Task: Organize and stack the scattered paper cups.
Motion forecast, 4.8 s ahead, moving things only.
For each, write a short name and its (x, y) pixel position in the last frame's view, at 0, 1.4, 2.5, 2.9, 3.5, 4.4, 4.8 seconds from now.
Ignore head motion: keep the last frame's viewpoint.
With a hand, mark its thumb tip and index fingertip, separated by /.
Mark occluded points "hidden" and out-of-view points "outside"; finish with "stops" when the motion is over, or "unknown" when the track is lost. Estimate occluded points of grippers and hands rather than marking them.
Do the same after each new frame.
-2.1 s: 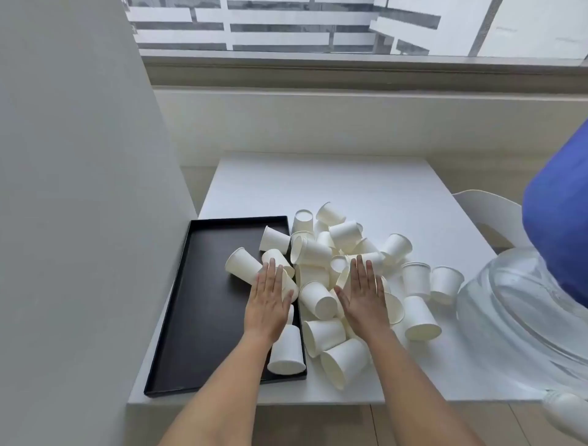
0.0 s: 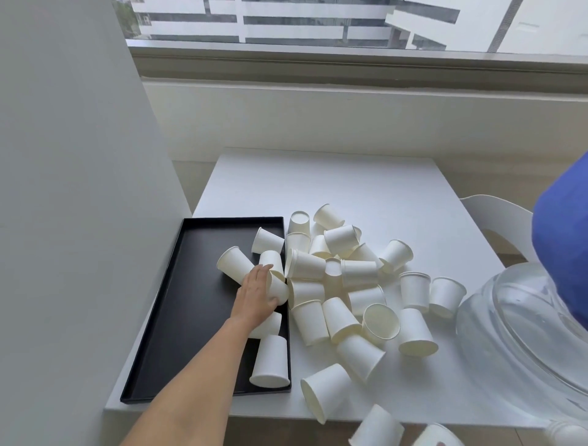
white paper cup: (277, 289) (272, 270) (278, 267) (287, 265) (291, 275) hidden hidden
white paper cup: hidden (392, 355) (414, 341) (348, 261) (310, 252) (252, 240) (212, 303)
left hand: (273, 297)/(270, 263) (276, 281)/(260, 259) (286, 278)/(267, 255) (287, 268)/(276, 252) (296, 260)/(299, 252) (276, 258)/(254, 240) (231, 313)/(200, 296)
right hand: (481, 434)/(490, 427) (387, 350)/(398, 361) (392, 339)/(425, 350) (347, 268)/(367, 251) (312, 244)/(320, 228) (289, 255)/(297, 235) (255, 373)/(265, 323)

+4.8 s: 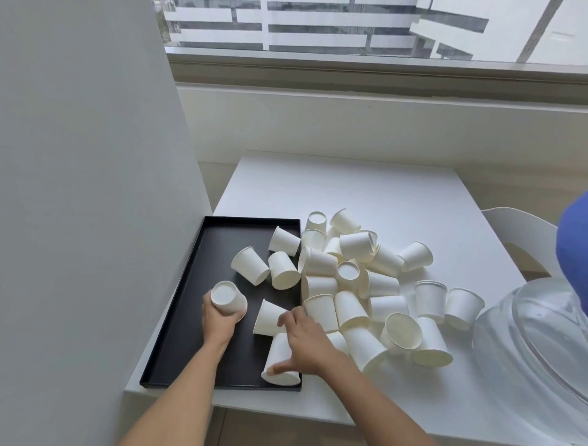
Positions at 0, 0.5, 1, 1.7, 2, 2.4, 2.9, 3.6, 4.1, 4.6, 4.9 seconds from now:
white paper cup: (270, 318) (270, 318) (289, 312) (228, 286) (245, 303) hidden hidden hidden hidden hidden hidden
white paper cup: (280, 360) (280, 354) (318, 302) (296, 279) (267, 273) (254, 294) (261, 301) stops
white paper cup: (336, 343) (336, 343) (336, 343) (336, 343) (336, 343) (336, 343) (336, 343) (345, 353) (346, 358) (318, 307) (254, 261)
white paper cup: (355, 393) (355, 393) (355, 393) (355, 393) (355, 393) (355, 393) (355, 393) (359, 390) (365, 380) (377, 319) (340, 280)
left hand: (246, 310)/(218, 290) (241, 312)/(221, 281) (268, 331)/(289, 310) (247, 299)/(220, 275) (261, 316)/(239, 289) (273, 310)/(252, 290) (266, 331)/(237, 300) (354, 361)/(347, 332) (353, 361)/(335, 329) (323, 294)/(308, 274) (267, 263)/(241, 236)
right hand: (268, 368)/(279, 320) (270, 364)/(270, 325) (319, 286)/(323, 276) (306, 265)/(302, 258) (256, 271)/(286, 245) (249, 303)/(256, 270) (315, 364)/(320, 324) (343, 407)/(349, 360) (363, 397)/(351, 356) (363, 316)/(380, 281) (334, 273)/(359, 249)

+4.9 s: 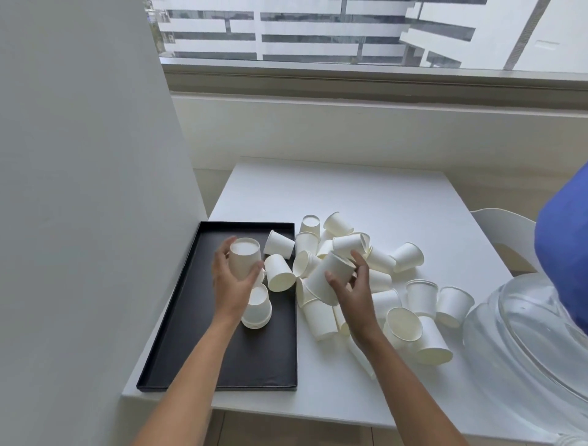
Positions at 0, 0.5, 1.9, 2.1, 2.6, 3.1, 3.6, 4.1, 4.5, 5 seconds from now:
white paper cup: (245, 258) (242, 297) hidden hidden hidden hidden hidden hidden hidden hidden
white paper cup: (330, 277) (248, 274) (254, 296) (254, 296) hidden hidden hidden hidden hidden hidden
white paper cup: (362, 357) (362, 357) (294, 265) (260, 261) (254, 286) hidden hidden hidden hidden hidden
white paper cup: (244, 266) (244, 266) (253, 272) (244, 262) (230, 244) (240, 273) (227, 269) stops
white paper cup: (279, 273) (279, 273) (279, 273) (279, 273) (279, 273) (279, 273) (273, 264) (264, 296) (275, 293) (276, 301)
left hand: (261, 264)/(235, 238) (270, 306)/(249, 280) (234, 273)/(260, 251) (242, 276)/(259, 257) (243, 250)/(223, 235) (259, 280)/(230, 256) (241, 278)/(214, 253) (262, 287)/(246, 281) (284, 287)/(257, 275) (286, 310)/(277, 285)
right hand: (325, 272)/(349, 249) (243, 286)/(255, 249) (282, 272)/(305, 244) (250, 274)/(267, 246) (245, 304)/(264, 263) (251, 299)/(250, 286) (266, 276)/(267, 260) (275, 289)/(270, 283) (307, 311)/(316, 288) (314, 336)/(327, 307)

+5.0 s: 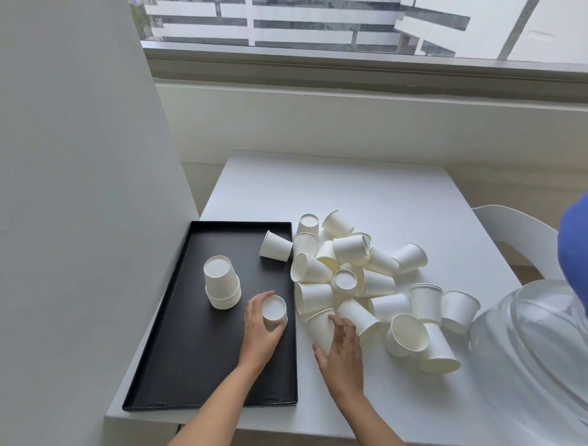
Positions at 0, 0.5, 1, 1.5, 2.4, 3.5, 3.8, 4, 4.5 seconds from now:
white paper cup: (321, 330) (287, 307) (271, 312) (273, 312) hidden hidden hidden hidden hidden
white paper cup: (359, 318) (359, 318) (365, 324) (333, 303) (277, 313) hidden hidden hidden hidden
white paper cup: (406, 336) (406, 336) (406, 336) (406, 336) (414, 336) (317, 276) (285, 270) (281, 282) hidden
white paper cup: (438, 349) (438, 349) (438, 349) (438, 349) (438, 349) (438, 349) (427, 337) (442, 328) (291, 284)
left hand: (285, 320)/(275, 293) (290, 321)/(267, 290) (283, 326)/(265, 297) (285, 325)/(267, 298) (290, 333)/(269, 304) (319, 251)/(304, 255) (306, 265)/(281, 249) (302, 282)/(276, 263) (291, 315)/(276, 295)
right hand: (315, 347)/(328, 316) (284, 313)/(299, 282) (327, 313)/(334, 294) (318, 312)/(348, 282) (371, 315)/(399, 300) (380, 294)/(402, 282) (414, 348)/(444, 329) (423, 332)/(460, 328) (274, 293)/(296, 259)

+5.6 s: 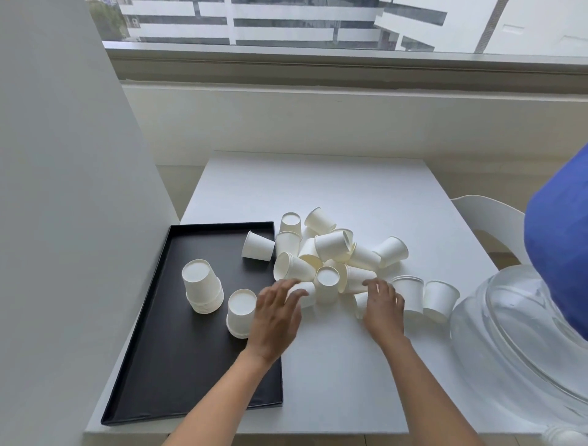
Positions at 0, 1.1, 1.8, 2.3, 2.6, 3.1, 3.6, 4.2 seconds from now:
white paper cup: (302, 294) (265, 266) hidden hidden hidden hidden hidden hidden
white paper cup: (365, 304) (351, 279) (239, 284) (244, 303) (247, 295) (250, 286) stops
white paper cup: (294, 269) (294, 269) (294, 269) (294, 269) (294, 269) (294, 269) (304, 272) (300, 258)
white paper cup: (326, 283) (326, 283) (326, 283) (326, 283) (326, 283) (322, 278) (324, 282) (329, 267)
white paper cup: (357, 280) (357, 280) (357, 280) (357, 280) (357, 280) (357, 280) (357, 280) (355, 299)
left hand: (298, 305)/(306, 292) (281, 273)/(245, 250) (259, 313)/(244, 296) (258, 319)/(235, 295) (260, 315)/(240, 292) (260, 310)/(227, 280) (294, 279)/(307, 249) (291, 267)/(295, 251)
right hand: (375, 308)/(366, 279) (332, 280)/(365, 258) (226, 298)/(243, 258) (236, 319)/(246, 277) (265, 291)/(276, 268) (311, 282)/(326, 258) (318, 286)/(322, 262) (328, 260)/(341, 244)

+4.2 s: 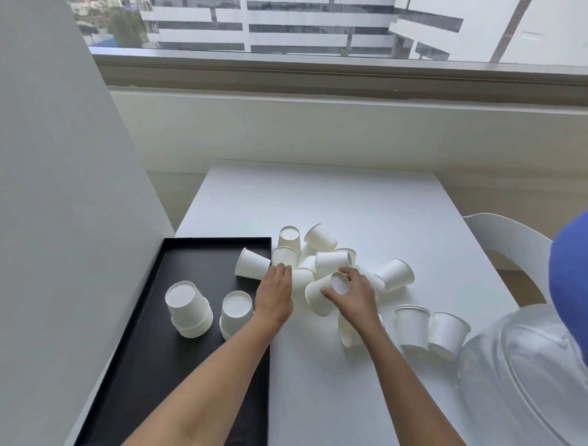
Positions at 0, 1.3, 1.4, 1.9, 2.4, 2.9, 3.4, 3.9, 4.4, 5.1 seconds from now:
white paper cup: (325, 293) (251, 308) stops
white paper cup: (351, 332) (399, 399) (399, 399) (385, 412) (358, 352) (336, 339) (304, 329) (300, 329) (305, 333) (299, 319)
white paper cup: (412, 327) (412, 327) (412, 327) (412, 327) (412, 327) (412, 327) (412, 327) (412, 327) (397, 314) (346, 302)
left hand: (284, 290)/(290, 272) (265, 330)/(232, 303) (264, 331)/(234, 305) (265, 334)/(234, 308) (261, 335)/(231, 309) (257, 334)/(229, 319) (259, 320)/(228, 298) (264, 328)/(223, 302) (319, 338)/(314, 312) (310, 332)/(293, 294)
right hand: (324, 287)/(338, 268) (283, 299)/(297, 272) (339, 312)/(362, 291) (385, 373)/(404, 353) (344, 340)/(368, 315) (321, 341)/(352, 313) (300, 338)/(316, 304) (316, 346)/(317, 303) (380, 330)/(405, 311) (343, 309)/(363, 289)

